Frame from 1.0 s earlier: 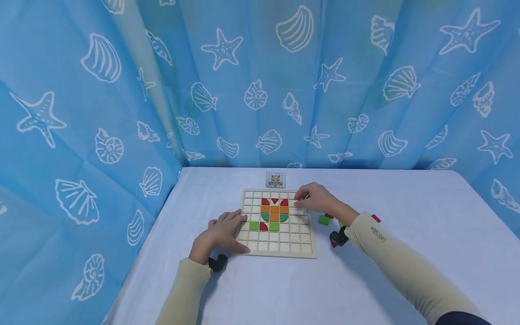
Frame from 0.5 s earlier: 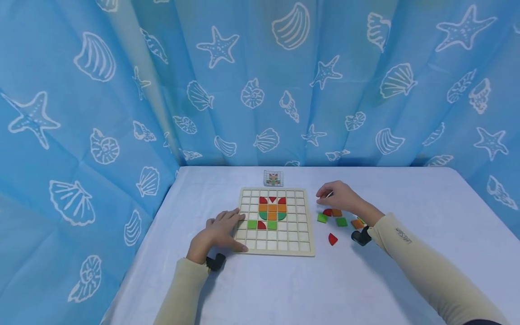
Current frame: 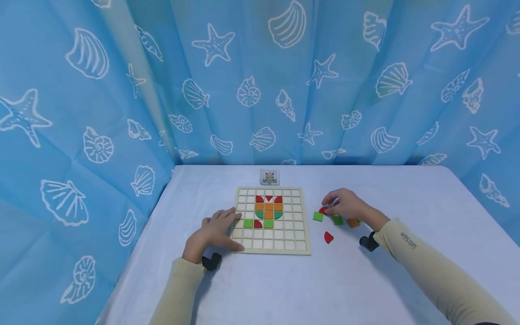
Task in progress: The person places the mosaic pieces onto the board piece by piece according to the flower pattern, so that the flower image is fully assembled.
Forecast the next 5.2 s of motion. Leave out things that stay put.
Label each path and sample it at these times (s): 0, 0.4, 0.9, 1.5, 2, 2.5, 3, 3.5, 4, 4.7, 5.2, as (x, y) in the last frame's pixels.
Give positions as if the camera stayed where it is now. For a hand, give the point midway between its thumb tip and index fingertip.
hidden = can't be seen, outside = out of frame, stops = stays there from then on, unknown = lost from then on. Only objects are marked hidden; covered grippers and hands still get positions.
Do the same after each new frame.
red quarter-circle tile: (323, 210) (323, 210) (323, 209) (324, 202) (313, 199) (298, 204) (283, 216) (279, 221) stops
right hand: (324, 207) (323, 209) (325, 209) (324, 202) (313, 197) (299, 202) (286, 211) (282, 217) (281, 222) stops

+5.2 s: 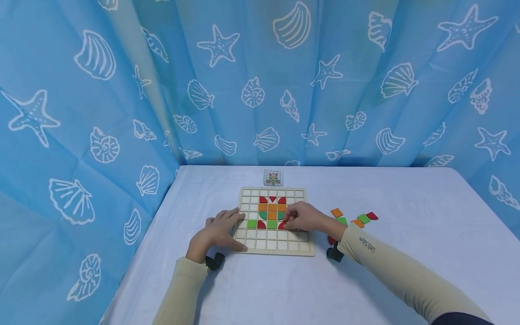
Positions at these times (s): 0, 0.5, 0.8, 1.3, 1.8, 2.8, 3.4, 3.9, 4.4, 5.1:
green square tile: (322, 218) (322, 218) (322, 218) (322, 218) (322, 217) (321, 214) (320, 211) (309, 209) (296, 218) (293, 225)
right hand: (287, 223) (287, 222) (292, 215) (316, 209) (321, 214) (318, 212) (319, 210) (309, 206) (298, 215) (295, 223)

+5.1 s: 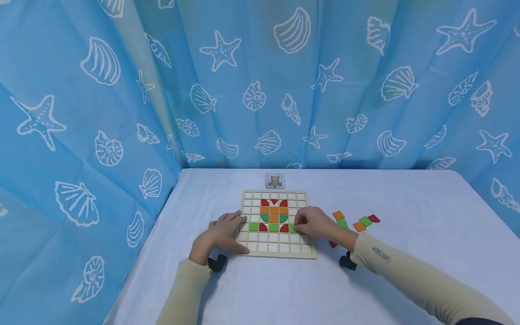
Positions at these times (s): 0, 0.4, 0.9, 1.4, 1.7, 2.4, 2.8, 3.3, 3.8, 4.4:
right hand: (296, 225) (296, 224) (296, 224) (298, 220) (314, 211) (338, 219) (337, 220) stops

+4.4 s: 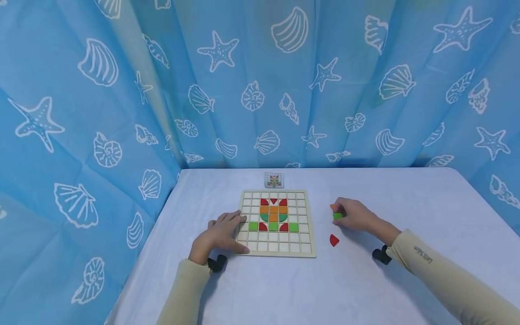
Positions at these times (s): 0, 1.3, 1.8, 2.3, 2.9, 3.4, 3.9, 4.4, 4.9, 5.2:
green square tile: (338, 216) (292, 220) (277, 230) (273, 236) stops
right hand: (334, 216) (290, 215) (279, 225) (276, 233) (276, 235) (276, 233) (288, 218) (308, 207) (326, 199) (330, 207)

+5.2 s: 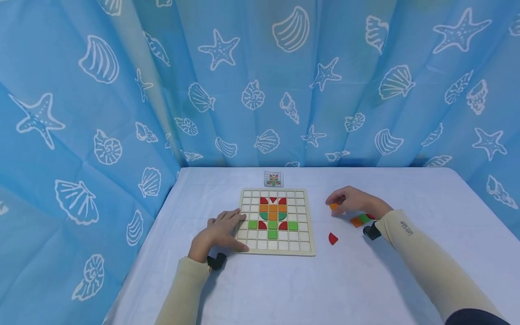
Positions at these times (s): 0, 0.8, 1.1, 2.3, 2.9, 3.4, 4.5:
orange square tile: (335, 207) (334, 206) (333, 204) (322, 186) (277, 206) (263, 224) (262, 234)
right hand: (329, 206) (332, 204) (331, 203) (323, 186) (280, 205) (266, 222) (266, 234)

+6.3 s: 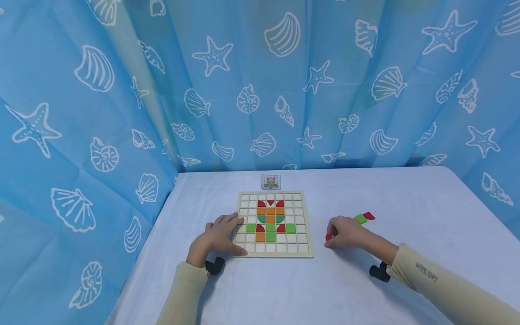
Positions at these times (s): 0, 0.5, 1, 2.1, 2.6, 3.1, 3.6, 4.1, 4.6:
red quarter-circle tile: (329, 238) (321, 220) (298, 218) (254, 230) (251, 236) stops
right hand: (327, 238) (319, 221) (297, 217) (257, 228) (254, 232) (253, 233) (253, 230) (266, 218) (291, 211)

